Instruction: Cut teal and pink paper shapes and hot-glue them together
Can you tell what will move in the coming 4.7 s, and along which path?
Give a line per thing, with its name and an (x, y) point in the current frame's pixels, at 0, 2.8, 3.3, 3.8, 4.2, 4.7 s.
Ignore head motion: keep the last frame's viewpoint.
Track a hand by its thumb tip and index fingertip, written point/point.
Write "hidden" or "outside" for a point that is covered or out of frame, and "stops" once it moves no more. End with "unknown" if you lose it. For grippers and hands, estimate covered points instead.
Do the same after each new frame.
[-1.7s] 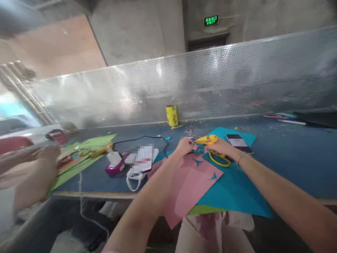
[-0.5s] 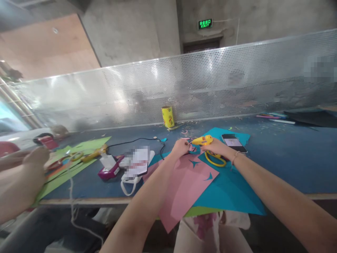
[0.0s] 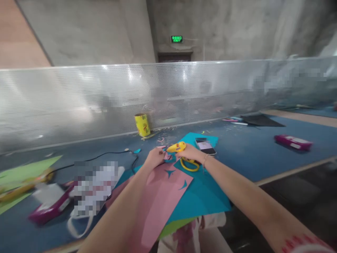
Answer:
left hand: (165, 154)/(165, 160) (165, 150)/(166, 152) (164, 149)/(166, 152) (163, 150)/(163, 150) (162, 149)/(161, 149) (162, 150)/(163, 152)

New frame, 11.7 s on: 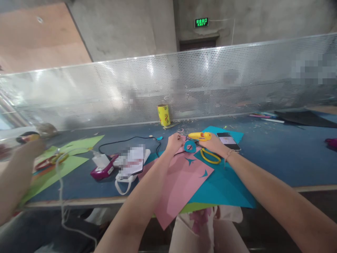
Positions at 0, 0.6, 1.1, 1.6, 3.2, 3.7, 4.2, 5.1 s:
yellow hot glue gun: (201, 136) (202, 134) (203, 132) (210, 126) hidden hidden (201, 133) (203, 133)
small pink paper circle: (183, 138) (183, 138) (183, 138) (187, 145) (184, 135) stops
left hand: (182, 139)/(184, 139) (181, 139)/(183, 139) (181, 138)/(183, 139) (186, 144)/(186, 147) (185, 133)/(184, 136) stops
right hand: (199, 143)/(198, 143) (199, 141)/(202, 142) (198, 140)/(200, 140) (207, 131)/(205, 130) unknown

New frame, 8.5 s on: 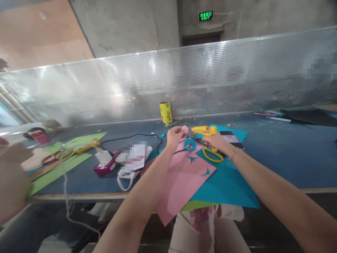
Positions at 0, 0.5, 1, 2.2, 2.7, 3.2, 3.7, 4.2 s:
yellow hot glue gun: (205, 130) (206, 130) (206, 130) (205, 131) (205, 131) (206, 130) (207, 129) (224, 122)

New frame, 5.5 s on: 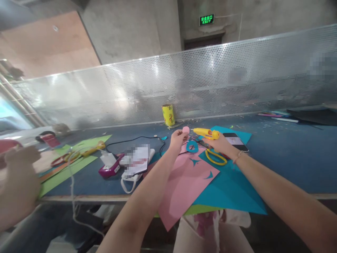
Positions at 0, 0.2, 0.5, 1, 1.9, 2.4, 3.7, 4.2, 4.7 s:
yellow hot glue gun: (207, 134) (205, 134) (205, 134) (206, 134) (206, 134) (205, 135) (203, 137) (202, 138) (201, 139)
right hand: (203, 140)/(208, 143) (201, 142)/(204, 143) (203, 142)/(205, 143) (205, 142)/(205, 143) (205, 143)/(207, 144) (205, 143)/(206, 143) (204, 145)/(203, 146) stops

